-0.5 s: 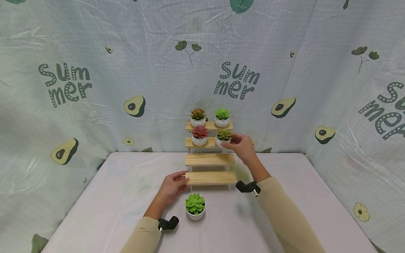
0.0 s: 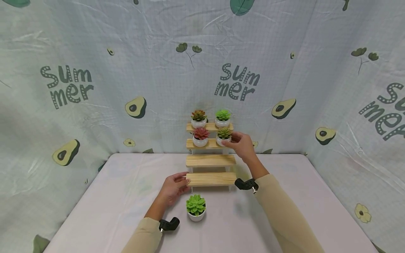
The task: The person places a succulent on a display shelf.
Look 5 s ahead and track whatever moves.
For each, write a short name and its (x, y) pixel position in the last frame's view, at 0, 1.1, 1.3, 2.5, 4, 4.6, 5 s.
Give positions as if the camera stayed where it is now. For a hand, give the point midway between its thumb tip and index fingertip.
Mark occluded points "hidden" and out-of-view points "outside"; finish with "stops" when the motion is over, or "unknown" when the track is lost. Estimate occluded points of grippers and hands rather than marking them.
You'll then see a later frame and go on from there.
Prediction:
bright green succulent in white pot: (196, 208) (196, 208) (196, 208) (196, 208) (195, 207) (199, 194) (200, 185)
right hand: (221, 137) (217, 164) (210, 178) (192, 205) (191, 207) (195, 193) (196, 184)

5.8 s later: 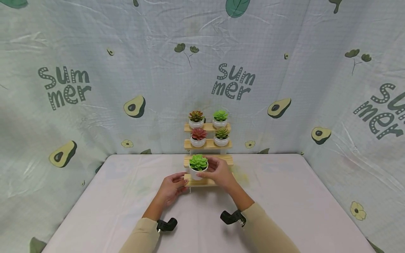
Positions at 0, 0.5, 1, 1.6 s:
bright green succulent in white pot: (199, 166) (199, 158) (198, 155) (197, 154)
right hand: (196, 165) (198, 157) (197, 153) (196, 153)

